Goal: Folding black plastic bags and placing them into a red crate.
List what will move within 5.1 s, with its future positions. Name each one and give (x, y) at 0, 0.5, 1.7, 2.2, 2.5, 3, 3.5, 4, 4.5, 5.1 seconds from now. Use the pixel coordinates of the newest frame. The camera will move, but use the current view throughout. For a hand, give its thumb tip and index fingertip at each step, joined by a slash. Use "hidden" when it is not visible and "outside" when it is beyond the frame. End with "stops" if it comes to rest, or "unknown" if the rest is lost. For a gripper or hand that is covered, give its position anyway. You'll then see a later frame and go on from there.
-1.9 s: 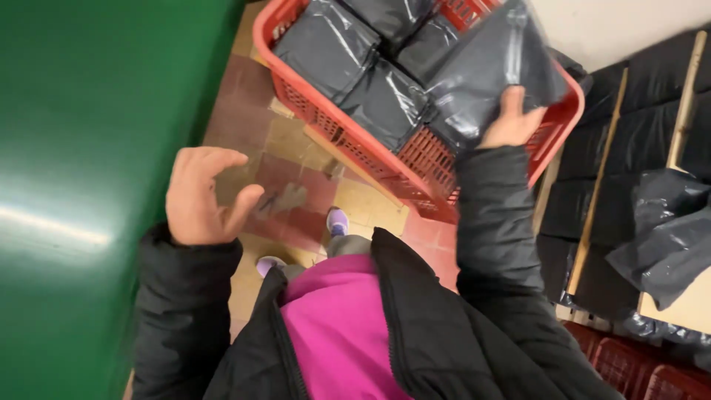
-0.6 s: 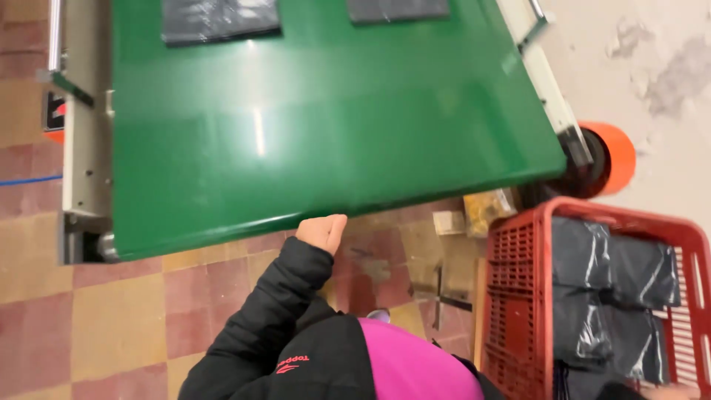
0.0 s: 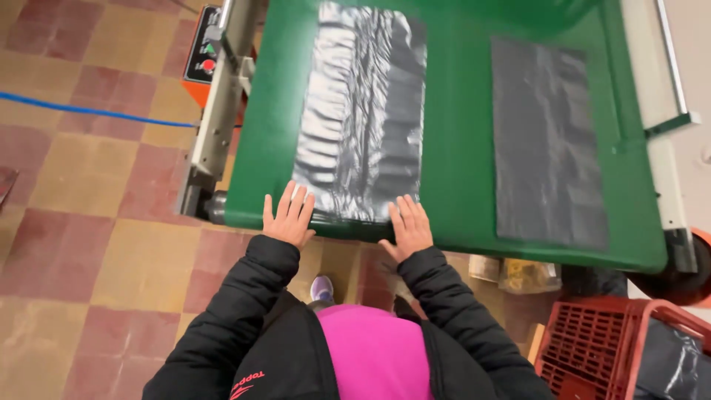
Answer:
black plastic bag: (362, 114) (359, 157) (361, 128) (350, 146) (355, 157) (356, 154) (353, 155) (386, 172) (379, 160) (379, 160)
black plastic bag: (548, 142) (548, 142) (548, 142) (548, 142) (548, 142) (548, 142) (548, 142) (548, 142) (548, 142) (575, 161)
left hand: (313, 232)/(312, 196) (309, 232)/(310, 221) (378, 126)/(375, 104) (287, 106)/(325, 122) (295, 126)/(304, 132) (365, 159)/(363, 130) (314, 191)/(314, 174) (361, 158)/(351, 158) (452, 231)/(478, 200) (511, 252)/(550, 236)
right hand: (385, 241)/(392, 205) (420, 244)/(417, 233) (389, 100)/(394, 83) (392, 120)/(392, 109) (395, 178)/(390, 171) (341, 158)/(352, 127) (351, 181)/(358, 149) (398, 185)/(386, 179) (452, 276)/(446, 267) (520, 281)/(513, 267)

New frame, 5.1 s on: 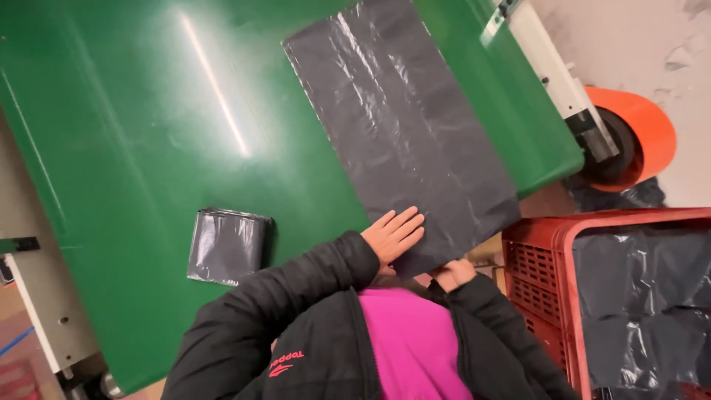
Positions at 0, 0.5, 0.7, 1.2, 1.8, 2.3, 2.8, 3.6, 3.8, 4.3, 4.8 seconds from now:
black plastic bag: (229, 247) (229, 247) (229, 247) (229, 247) (229, 247) (229, 247) (229, 247) (229, 247) (229, 247) (258, 243) (303, 289)
black plastic bag: (402, 133) (390, 150) (387, 136) (378, 136) (377, 146) (383, 167) (399, 178) (411, 177) (296, 220) (263, 229) (312, 273)
left hand: (394, 265)/(420, 230) (384, 231)/(394, 217) (335, 133)/(334, 138) (317, 111)/(308, 111) (323, 132)/(338, 125) (335, 194)/(313, 172) (388, 209)/(378, 213) (372, 191)/(360, 185) (250, 239)/(236, 233) (229, 232)/(206, 226) (290, 290)/(292, 275)
right hand: (441, 256)/(432, 240) (507, 207)/(503, 192) (457, 128)/(457, 113) (405, 78)/(411, 42) (408, 90)/(407, 84) (439, 179)/(430, 173) (388, 231)/(378, 218) (418, 189)/(423, 175) (313, 227)/(313, 204) (264, 248)/(283, 225) (305, 315)/(331, 255)

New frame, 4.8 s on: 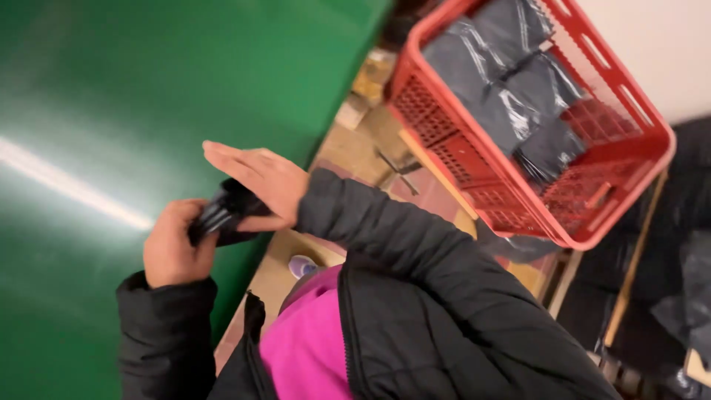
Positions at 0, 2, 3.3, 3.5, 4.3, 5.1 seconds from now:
black plastic bag: hidden (77, 279) (94, 268) (103, 253) (82, 264) (107, 305)
left hand: (214, 226)/(201, 207) (299, 262)/(272, 239) outside (14, 294)/(17, 303) (38, 283)/(65, 255) (139, 356)/(123, 354)
right hand: (237, 229)/(212, 150) (481, 92)/(464, 66) (40, 180)/(36, 171) (59, 169)/(54, 163) (56, 203)/(44, 197) (160, 285)/(133, 287)

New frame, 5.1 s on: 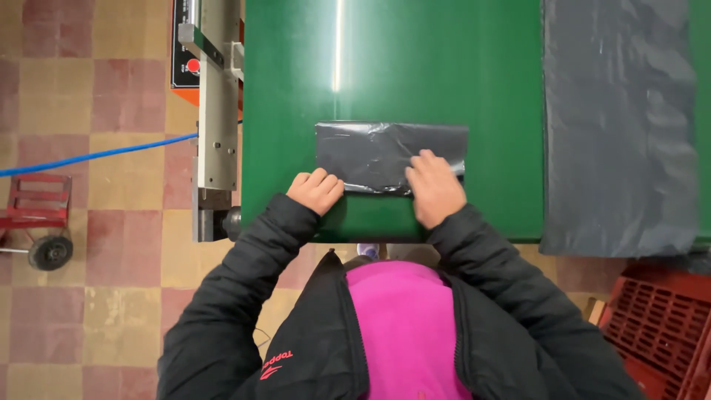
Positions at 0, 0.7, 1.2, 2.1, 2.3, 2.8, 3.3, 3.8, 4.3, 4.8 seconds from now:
black plastic bag: (390, 158) (437, 166) (426, 153) stops
black plastic bag: (620, 124) (620, 124) (620, 124) (582, 119) (558, 124) (565, 122) (573, 148) (579, 146) (584, 173) (629, 184)
left hand: (335, 193)/(337, 182) (413, 150)/(395, 149) (516, 242)/(550, 210) (567, 44)/(564, 41) (532, 54)/(523, 46) (589, 75)/(585, 48) (497, 80)/(518, 105) (540, 172)/(543, 168) (589, 129)/(568, 151) (622, 168)/(609, 160)
right hand: (417, 186)/(409, 168) (451, 188)/(441, 179) (513, 257)/(510, 250) (683, 85)/(689, 68) (654, 78)/(674, 61) (621, 72)/(633, 58) (673, 160)/(677, 147) (633, 184)/(644, 159) (616, 200)/(610, 189) (637, 205)/(641, 192)

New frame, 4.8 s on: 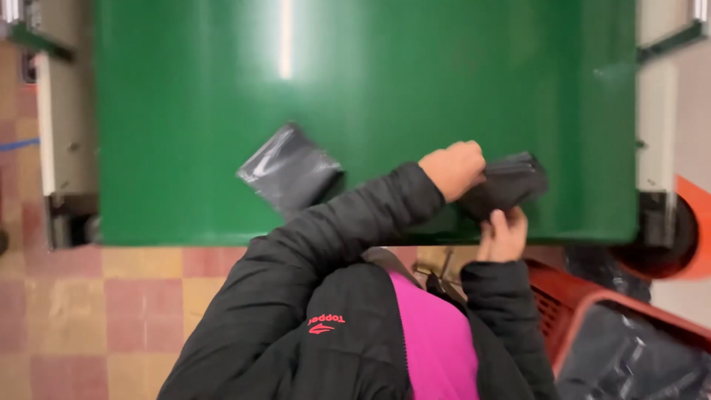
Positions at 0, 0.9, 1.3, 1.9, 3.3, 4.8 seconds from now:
black plastic bag: (289, 170) (326, 194) (373, 279) outside hidden hidden
black plastic bag: (503, 186) (325, 188) (386, 293) outside hidden hidden
black plastic bag: hidden hidden hidden hidden (213, 128) (232, 126)
left hand: (472, 175)/(461, 167) (320, 168)/(309, 148) (353, 255)/(374, 248) (492, 376)/(511, 378) (200, 245)/(188, 221) (232, 128)/(221, 106)
right hand: (497, 210)/(504, 196) (326, 207)/(360, 194) (371, 287)/(425, 255) outside (273, 250)/(257, 227) (273, 76)/(275, 58)

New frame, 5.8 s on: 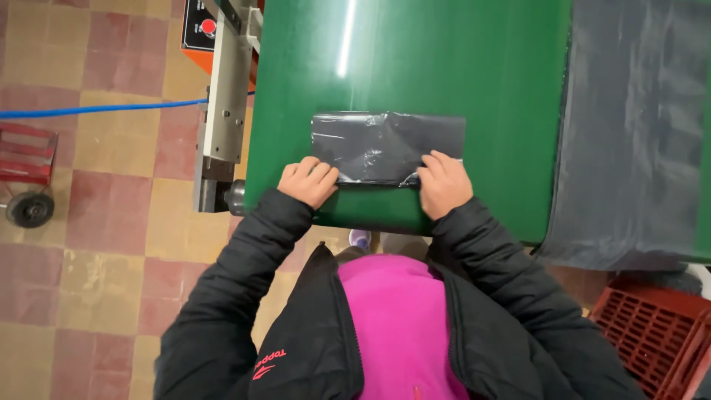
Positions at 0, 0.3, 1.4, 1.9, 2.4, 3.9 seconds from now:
black plastic bag: (387, 149) (419, 161) (422, 149) stops
black plastic bag: (633, 133) (633, 133) (604, 139) (603, 142) (564, 129) (595, 170)
left hand: (332, 184)/(331, 170) (389, 199)/(389, 195) (569, 237)/(599, 232) (628, 143)/(632, 139) (578, 46)/(560, 47) (582, 193)/(573, 186)
right hand: (422, 180)/(417, 170) (389, 218)/(374, 209) (545, 267)/(552, 251) (706, 215)/outside (691, 76)/outside (593, 202)/(606, 178)

